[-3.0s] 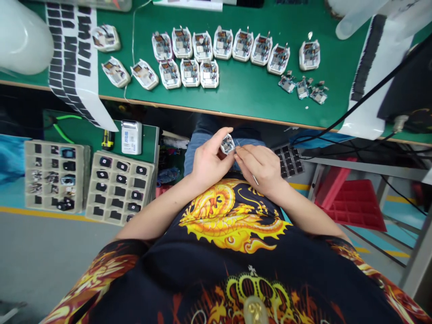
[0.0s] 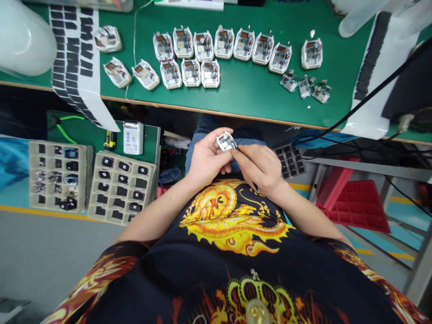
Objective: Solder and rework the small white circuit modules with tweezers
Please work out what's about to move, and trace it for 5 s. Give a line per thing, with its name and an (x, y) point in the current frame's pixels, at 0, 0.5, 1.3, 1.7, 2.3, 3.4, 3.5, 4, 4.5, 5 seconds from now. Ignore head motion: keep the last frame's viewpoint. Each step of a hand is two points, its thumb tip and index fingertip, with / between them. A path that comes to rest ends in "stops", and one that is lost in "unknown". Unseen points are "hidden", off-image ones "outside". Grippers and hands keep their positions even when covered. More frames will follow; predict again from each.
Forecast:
white watch module casing: (225, 141) (226, 144) (228, 148) (227, 144) (229, 148) (229, 150) (230, 152) (231, 152) (232, 152) (234, 155)
metal tweezers: (244, 160) (245, 165) (244, 169) (257, 170) (258, 171) (264, 173) (263, 171) (263, 164) (266, 163) (270, 160)
small circuit board: (226, 141) (226, 144) (228, 148) (228, 144) (229, 148) (229, 150) (230, 152) (231, 152) (232, 152) (234, 155)
left hand: (236, 152)/(232, 132) (239, 154)/(234, 135) (238, 161)/(236, 143) (241, 157)/(234, 135) (244, 159)/(238, 138) (242, 165)/(238, 143) (241, 166)/(238, 143) (240, 164)/(240, 144) (239, 165)/(241, 144) (246, 171)/(246, 150)
right hand: (240, 162)/(229, 152) (240, 166)/(230, 156) (238, 168)/(226, 160) (247, 166)/(241, 157) (246, 165)/(238, 158) (248, 166)/(241, 160) (247, 165)/(241, 159) (248, 160)/(242, 157) (249, 159)/(245, 156) (249, 157)/(247, 154)

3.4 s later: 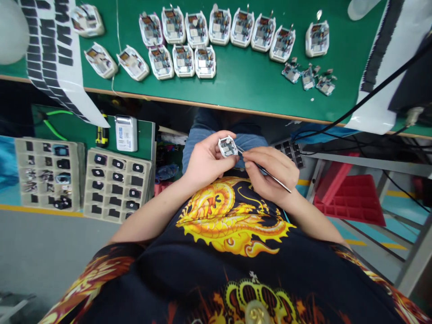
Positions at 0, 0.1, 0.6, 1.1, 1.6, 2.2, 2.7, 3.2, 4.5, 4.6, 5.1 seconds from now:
white watch module casing: (227, 147) (228, 148) (230, 149) (231, 149) (233, 152) (234, 164) (234, 166) (235, 168) stops
metal tweezers: (264, 171) (263, 169) (263, 162) (266, 160) (270, 158) (279, 155) (281, 156) (282, 157) (281, 163) stops
small circuit board: (227, 147) (228, 148) (230, 149) (231, 149) (233, 152) (234, 164) (234, 166) (235, 168) stops
left hand: (241, 163)/(237, 139) (240, 163)/(236, 139) (238, 161)/(238, 140) (237, 163)/(239, 141) (245, 169)/(245, 147) (235, 181)/(247, 162) (236, 183)/(248, 164) (236, 186)/(251, 163) (237, 196)/(252, 173) (236, 195)/(252, 171) (235, 191)/(250, 169)
right hand: (247, 164)/(240, 158) (247, 162)/(240, 157) (247, 157)/(241, 154) (249, 156)/(244, 153) (248, 154)/(246, 151) (256, 164)/(252, 158) (255, 166)/(251, 160) (257, 167)/(254, 161) (256, 171)/(252, 168) stops

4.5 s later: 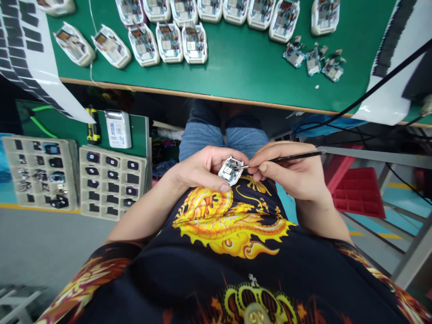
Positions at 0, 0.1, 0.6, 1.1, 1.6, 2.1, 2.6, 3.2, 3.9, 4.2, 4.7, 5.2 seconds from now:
white watch module casing: (231, 170) (231, 169) (232, 167) (236, 171) (241, 173) (241, 175) (241, 175) (238, 164) (232, 151) (237, 149) (239, 155) (237, 152)
metal tweezers: (281, 159) (280, 158) (282, 158) (293, 165) (284, 158) (280, 160) (282, 158) (287, 150) (281, 162) (287, 161) (292, 159) (291, 164)
small circuit board: (231, 170) (231, 169) (232, 167) (236, 171) (241, 173) (241, 175) (241, 175) (238, 164) (232, 151) (237, 149) (239, 155) (237, 152)
left hand: (233, 196)/(250, 169) (232, 195)/(250, 168) (232, 190)/(249, 165) (242, 195)/(253, 167) (242, 186)/(254, 165) (243, 189)/(255, 169) (246, 192)/(255, 170) (249, 186)/(251, 159) (250, 173)/(242, 139) (248, 168)/(242, 137) (250, 172)/(241, 146) (247, 168)/(245, 141)
right hand: (254, 168)/(250, 165) (255, 168)/(250, 164) (255, 167)/(250, 164) (262, 177)/(258, 176) (270, 168)/(265, 164) (268, 172)/(263, 166) (268, 172)/(264, 167) (274, 160)/(269, 153) (260, 167)/(256, 162) (261, 164)/(258, 160) (265, 163)/(261, 159) (264, 164)/(257, 163)

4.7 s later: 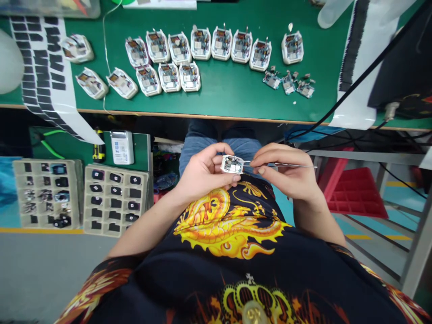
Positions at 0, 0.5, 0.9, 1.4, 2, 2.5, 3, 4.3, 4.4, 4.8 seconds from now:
white watch module casing: (232, 165) (231, 161) (229, 158) (231, 159) (228, 156) (229, 157) (229, 157) (230, 158) (231, 160) (231, 162)
metal tweezers: (278, 165) (277, 169) (268, 178) (271, 174) (262, 183) (267, 181) (267, 181) (313, 170) (318, 167) (313, 158)
small circuit board: (232, 165) (231, 161) (229, 158) (231, 159) (229, 156) (230, 157) (230, 157) (265, 134) (271, 130) (272, 124)
left hand: (244, 179)/(234, 156) (241, 175)/(238, 151) (238, 169)/(234, 148) (240, 170)/(237, 149) (241, 166)/(233, 146) (240, 169)/(235, 147) (241, 170)/(235, 147) (240, 172)/(237, 150) (240, 173)/(238, 151) (241, 174)/(239, 154)
right hand: (255, 170)/(251, 166) (255, 171)/(248, 171) (251, 174)/(240, 173) (253, 170)/(243, 172) (248, 175)/(237, 174) (252, 174)/(239, 172) (250, 175)/(239, 173) (284, 162)/(285, 151) (290, 157)/(290, 145) (289, 149)/(292, 137)

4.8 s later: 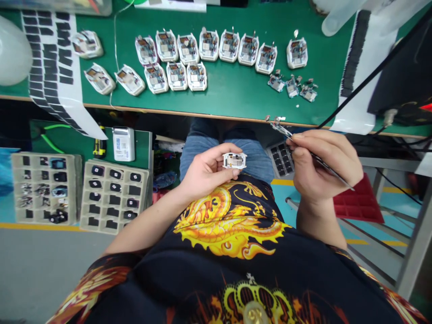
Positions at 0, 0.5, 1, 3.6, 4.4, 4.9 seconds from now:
white watch module casing: (234, 161) (234, 162) (235, 162) (66, 73) stops
metal tweezers: (317, 159) (330, 103) (349, 80) (347, 82) (343, 82) (338, 83)
small circuit board: (277, 125) (319, 57) (336, 57) (335, 53) (334, 48) (337, 42)
left hand: (244, 173)/(242, 153) (242, 173)/(240, 156) (243, 173)/(242, 156) (83, 81)/(61, 65) (199, 91)/(189, 65) (207, 92)/(204, 68)
right hand: (293, 150)/(297, 138) (322, 93)/(317, 75) (344, 78)/(335, 68) (340, 66)/(332, 57) (339, 67)/(330, 58) (334, 72)/(325, 61)

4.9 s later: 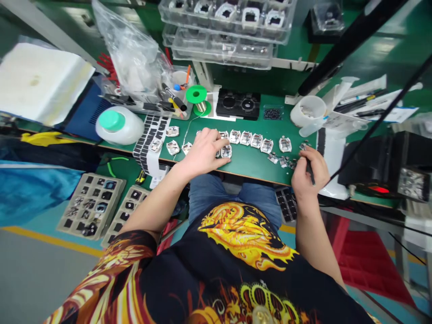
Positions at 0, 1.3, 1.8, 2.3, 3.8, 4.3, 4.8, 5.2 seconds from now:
metal tweezers: (308, 166) (310, 171) (289, 175) (269, 169) (268, 168) (267, 162) (265, 161) (268, 165)
white watch module casing: (226, 151) (228, 154) (232, 159) (238, 158) (240, 160) stops
left hand: (229, 158)/(229, 145) (229, 160)/(229, 150) (233, 165)/(233, 155) (241, 167)/(240, 153) (245, 166)/(240, 154) stops
right hand: (305, 159)/(300, 153) (304, 159)/(298, 154) (277, 166)/(271, 163) (253, 166)/(252, 160) (250, 164)/(248, 163) stops

